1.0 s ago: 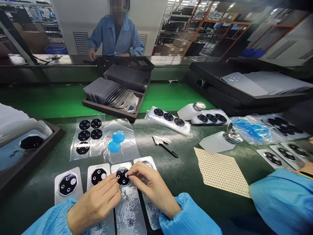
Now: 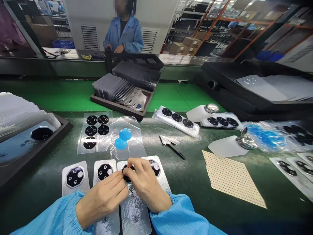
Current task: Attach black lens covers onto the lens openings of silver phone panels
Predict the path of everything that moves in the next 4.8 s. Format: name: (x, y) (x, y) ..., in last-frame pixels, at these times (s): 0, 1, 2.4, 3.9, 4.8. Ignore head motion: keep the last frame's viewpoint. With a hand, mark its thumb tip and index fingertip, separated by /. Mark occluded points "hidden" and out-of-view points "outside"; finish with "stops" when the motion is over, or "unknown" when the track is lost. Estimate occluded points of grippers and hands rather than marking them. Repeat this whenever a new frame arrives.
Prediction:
small dark pressing tool: hidden hidden (117, 184) hidden (120, 177)
left hand: (123, 188)/(126, 189) (123, 188)/(126, 189) (99, 196)/(105, 195) (101, 195)/(106, 193) (99, 195)/(103, 196)
right hand: (130, 171)/(125, 173) (129, 170)/(124, 172) (121, 183)/(117, 181) (108, 178)/(104, 180) (112, 179)/(119, 179)

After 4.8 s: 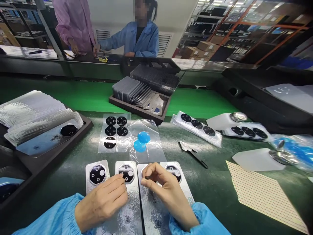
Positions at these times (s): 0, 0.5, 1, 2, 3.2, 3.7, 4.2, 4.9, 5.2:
small dark pressing tool: (147, 178) (134, 172) (132, 172) hidden (141, 168) (125, 188) (107, 210) (104, 187) hidden
left hand: (125, 194)/(127, 195) (119, 188)/(124, 188) (119, 187)/(123, 188) (120, 186)/(125, 187) (118, 187)/(122, 194) (84, 194)/(89, 197) (89, 201)/(96, 200) (92, 198)/(97, 199) (93, 199)/(97, 199)
right hand: (140, 179)/(145, 180) (138, 170)/(132, 174) (135, 168)/(133, 175) (128, 172)/(121, 174) (144, 167)/(138, 167) unknown

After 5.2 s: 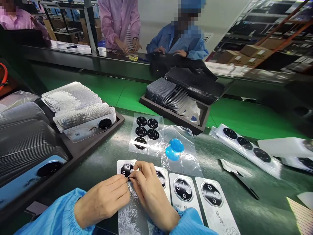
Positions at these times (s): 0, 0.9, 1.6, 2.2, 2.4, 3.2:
left hand: (127, 194)/(130, 195) (127, 193)/(129, 194) (125, 191)/(126, 199) (115, 186)/(120, 186) (117, 186)/(120, 187) (118, 187)/(121, 189)
right hand: (135, 176)/(130, 179) (135, 176)/(129, 179) (141, 167)/(138, 170) (139, 170)/(135, 172) (136, 171)/(133, 173) (125, 170)/(120, 174)

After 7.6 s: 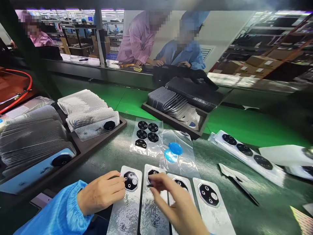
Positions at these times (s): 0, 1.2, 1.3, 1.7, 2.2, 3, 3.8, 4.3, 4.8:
small dark pressing tool: (150, 185) hidden hidden hidden hidden hidden (186, 170) hidden hidden
left hand: (122, 190)/(123, 196) (124, 190)/(122, 195) (124, 190)/(122, 196) (124, 190)/(122, 195) (124, 190)/(122, 195) (124, 190)/(123, 195) (124, 189)/(123, 197) (123, 188)/(123, 195) outside/(128, 223)
right hand: (154, 187)/(150, 182) (131, 176)/(127, 180) (131, 176)/(127, 179) (131, 175)/(127, 180) (132, 174)/(127, 179) (132, 175)/(126, 179) (189, 171)/(186, 169) (238, 182)/(227, 173) (229, 181)/(221, 170)

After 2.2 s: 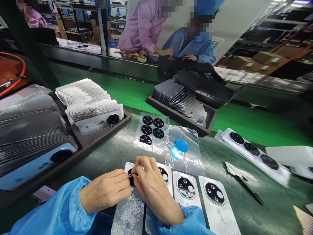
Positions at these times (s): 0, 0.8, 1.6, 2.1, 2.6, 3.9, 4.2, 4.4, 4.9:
silver phone back panel: (129, 204) (129, 204) (129, 204) (129, 204) (131, 202) (138, 209) (140, 211) (142, 209) (145, 203)
white wiping cloth: (240, 173) (240, 173) (240, 173) (240, 173) (241, 168) (234, 167) (231, 162) (237, 163) (224, 176)
left hand: (129, 187)/(127, 192) (129, 188)/(127, 192) (130, 187)/(128, 195) (128, 185)/(127, 192) outside/(133, 221) outside/(139, 223) outside/(144, 224) outside/(148, 223) outside/(175, 201)
right hand: (137, 171)/(131, 176) (136, 171)/(131, 175) (203, 170)/(198, 167) (244, 179)/(232, 170) (235, 178)/(226, 167) (239, 169)/(237, 168) (237, 168)/(237, 164) (248, 164)/(242, 162) (241, 185)/(237, 181)

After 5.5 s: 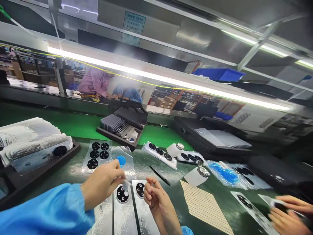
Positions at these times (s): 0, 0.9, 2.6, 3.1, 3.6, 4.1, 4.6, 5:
silver phone back panel: (104, 213) (104, 213) (128, 204) (129, 200) stops
white wiping cloth: (126, 181) hidden (150, 162) stops
left hand: (124, 178)/(126, 182) (59, 199)/(66, 181) (127, 196)/(127, 178) (127, 192)/(127, 178) (127, 189)/(126, 177) stops
right hand: (150, 183)/(149, 180) (139, 158)/(140, 159) (132, 200)/(127, 196) (131, 196)/(126, 192) stops

